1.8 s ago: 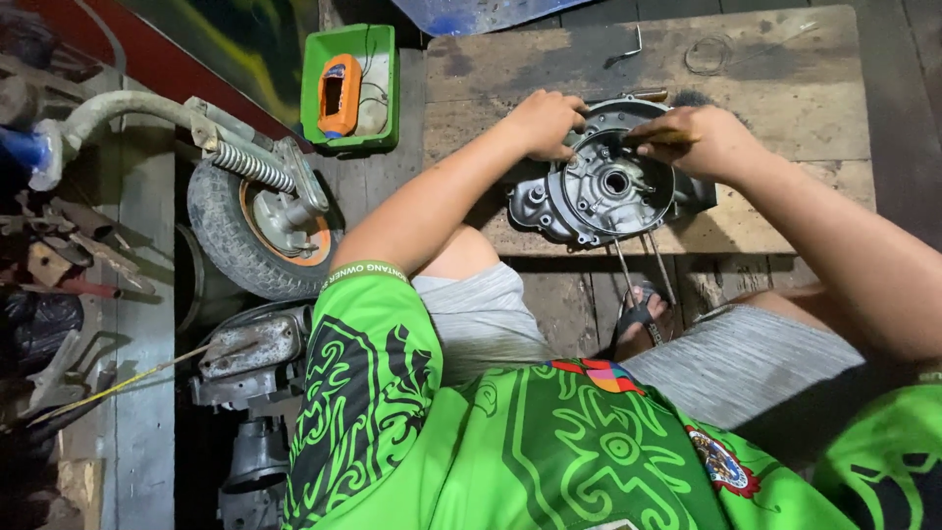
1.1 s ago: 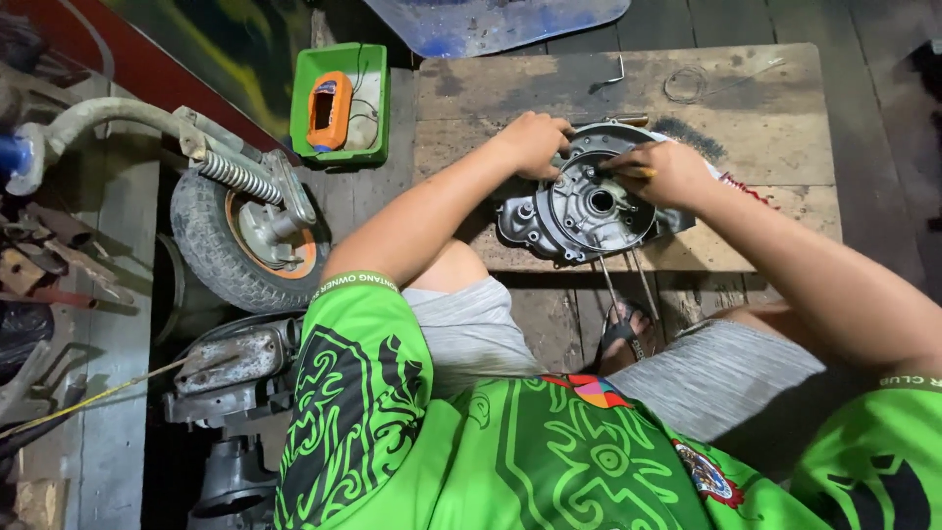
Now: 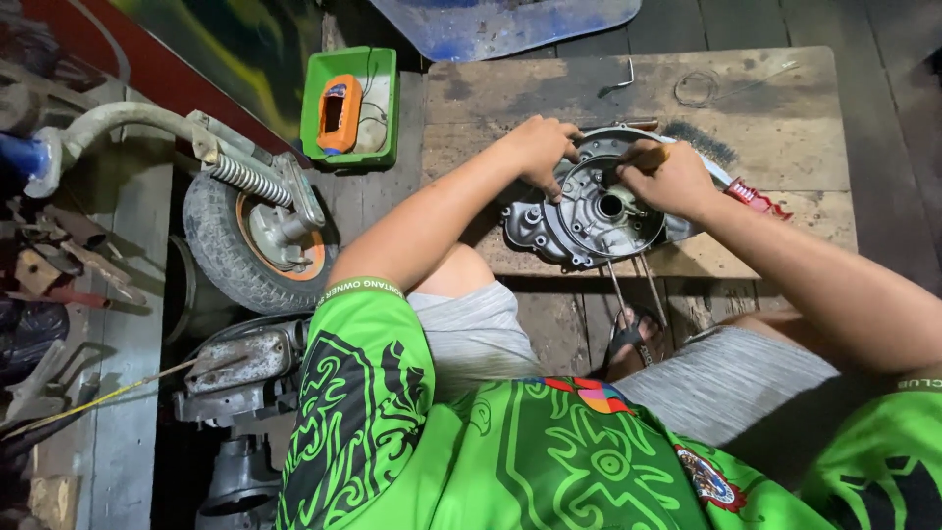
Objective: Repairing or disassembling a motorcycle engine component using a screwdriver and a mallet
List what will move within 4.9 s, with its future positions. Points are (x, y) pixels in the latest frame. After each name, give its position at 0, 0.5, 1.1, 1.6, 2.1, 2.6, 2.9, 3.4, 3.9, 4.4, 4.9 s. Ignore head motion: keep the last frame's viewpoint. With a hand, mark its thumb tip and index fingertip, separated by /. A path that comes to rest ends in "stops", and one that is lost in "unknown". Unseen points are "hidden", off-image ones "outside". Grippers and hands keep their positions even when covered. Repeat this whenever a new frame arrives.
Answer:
wooden-handled paintbrush: (645, 159) (651, 165) (644, 173) (652, 164) (646, 145) (648, 146) (700, 135) (648, 161) (642, 179) (656, 166) (613, 187)
left hand: (558, 200)/(576, 162) (559, 202)/(578, 165) (557, 204)/(575, 166) (555, 206)/(575, 167) (557, 210)/(583, 133) (557, 210)/(582, 148) (554, 205)/(584, 143) stops
right hand: (622, 175)/(624, 166) (628, 172)/(643, 159) (620, 184)/(629, 172) (633, 175)/(634, 164) (637, 160)/(635, 144) (636, 165)/(637, 147) (686, 158)/(700, 157) (639, 174)/(636, 153) (630, 189)/(625, 177) (642, 184)/(645, 172) (608, 196)/(602, 182)

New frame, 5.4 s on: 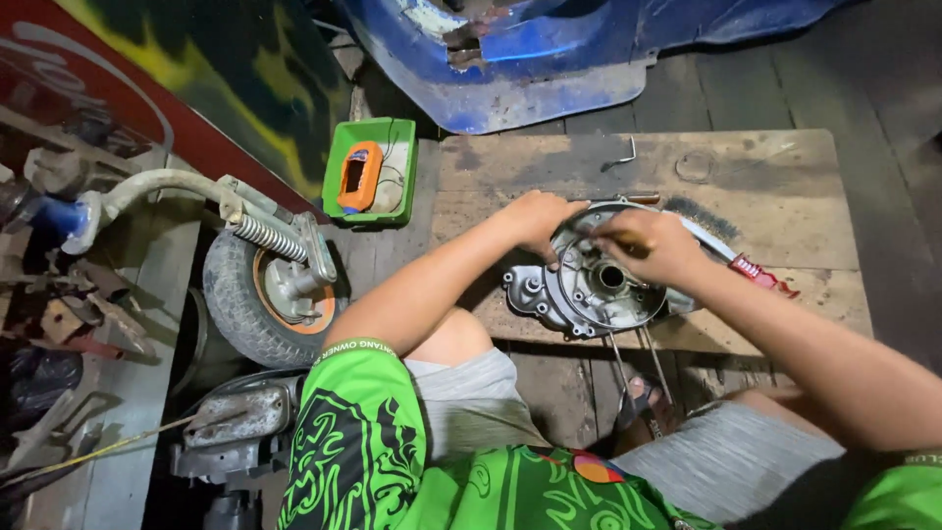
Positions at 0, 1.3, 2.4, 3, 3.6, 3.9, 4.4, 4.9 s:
wooden-handled paintbrush: (615, 236) (597, 256) (599, 257) (687, 202) (701, 192) (656, 169) (627, 176) (609, 190)
red-handled wire brush: (727, 255) (727, 255) (727, 255) (727, 255) (727, 255) (731, 243) (745, 228) (697, 229)
left hand: (557, 266)/(587, 201) (552, 231)/(565, 206) (552, 231)/(559, 207) (578, 232)/(567, 204) (655, 235)/(668, 193) (623, 199)/(625, 172) (600, 198)/(588, 182) (593, 207)/(581, 196)
right hand: (602, 241)/(598, 234) (612, 271)/(581, 246) (575, 283)/(589, 288) (676, 228)/(696, 227) (677, 201)/(682, 203) (708, 239)/(717, 191) (745, 237)/(746, 210) (691, 237)/(689, 217)

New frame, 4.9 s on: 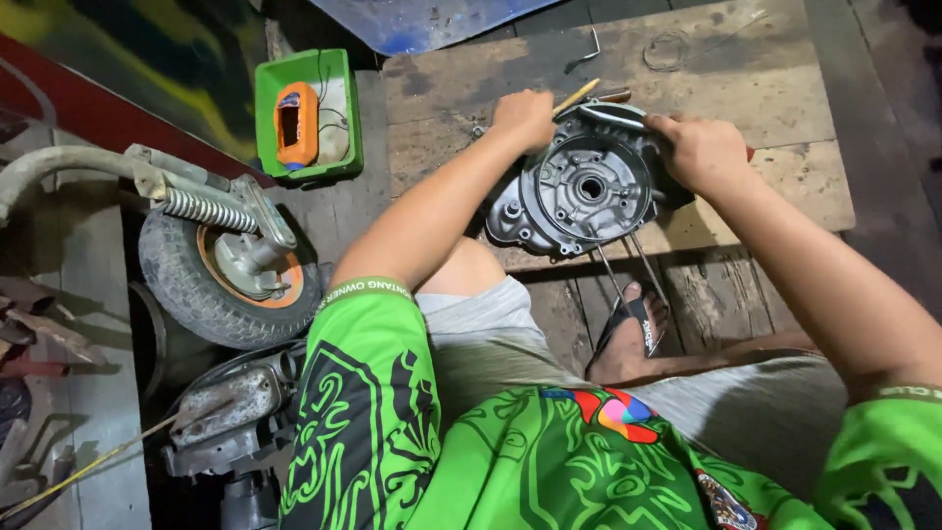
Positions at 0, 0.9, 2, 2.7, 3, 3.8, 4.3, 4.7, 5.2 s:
wooden-handled paintbrush: (565, 105) (575, 108) (578, 99) (581, 103) (583, 107) stops
red-handled wire brush: (662, 128) (671, 156) (649, 177) (659, 192) (660, 191) (671, 214) (665, 207) (670, 192) (656, 201)
left hand: (551, 126)/(538, 116) (543, 130)/(544, 120) (545, 125)/(545, 118) (550, 124)/(548, 118) (554, 126)/(552, 118) (558, 128)/(555, 120) (559, 134)/(554, 126) stops
right hand: (657, 138)/(653, 117) (671, 172)/(675, 155) (666, 193)/(642, 148) (668, 216)/(654, 170) (666, 202)/(660, 142) (677, 242)/(660, 197) (657, 236)/(656, 188) (658, 224)/(666, 178) (656, 235)/(652, 185)

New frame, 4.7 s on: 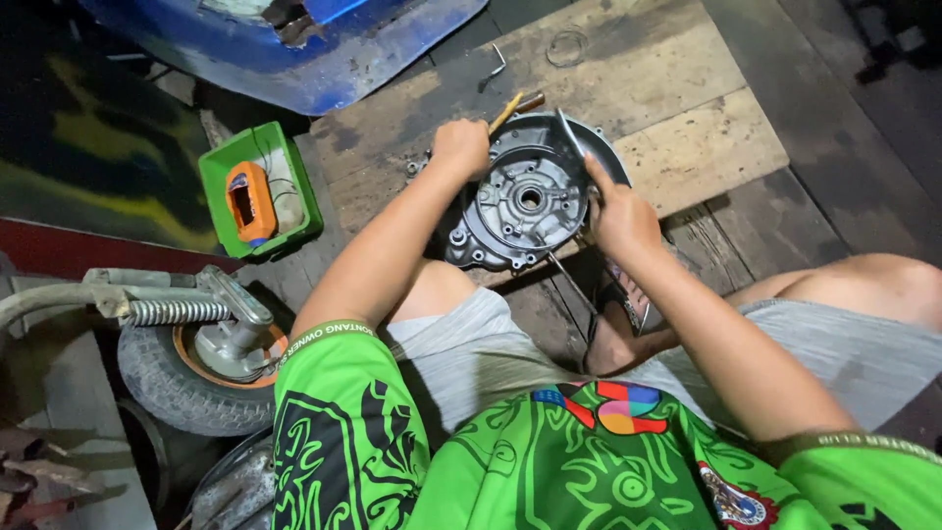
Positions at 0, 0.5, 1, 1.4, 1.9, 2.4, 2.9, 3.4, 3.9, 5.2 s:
red-handled wire brush: (593, 171) (583, 182) (595, 200) (594, 185) (616, 197) (614, 201) (608, 199) (603, 188) (596, 176) (600, 179)
right hand: (595, 202)/(588, 158) (596, 213)/(577, 168) (609, 226)/(590, 187) (603, 214)/(584, 168) (626, 231)/(608, 187) (620, 239)/(611, 198) (613, 237)/(602, 194) (609, 218)/(593, 173) (604, 205)/(587, 165) (609, 207)/(591, 163)

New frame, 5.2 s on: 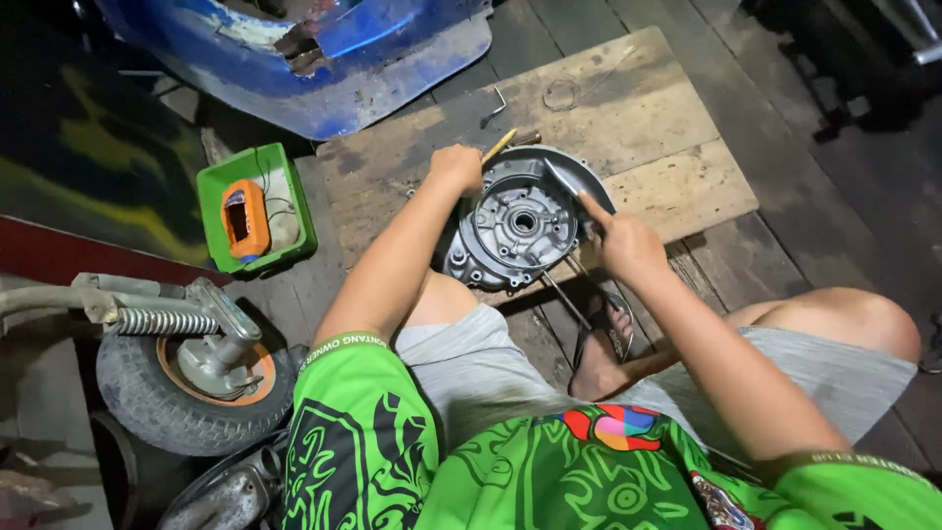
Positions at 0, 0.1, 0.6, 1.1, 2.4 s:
red-handled wire brush: (592, 208) (596, 210) (605, 221) (611, 231) (608, 234)
right hand: (599, 234)/(584, 193) (609, 238)/(592, 195) (615, 256)/(598, 214) (621, 268)/(609, 237) (612, 267)/(600, 231)

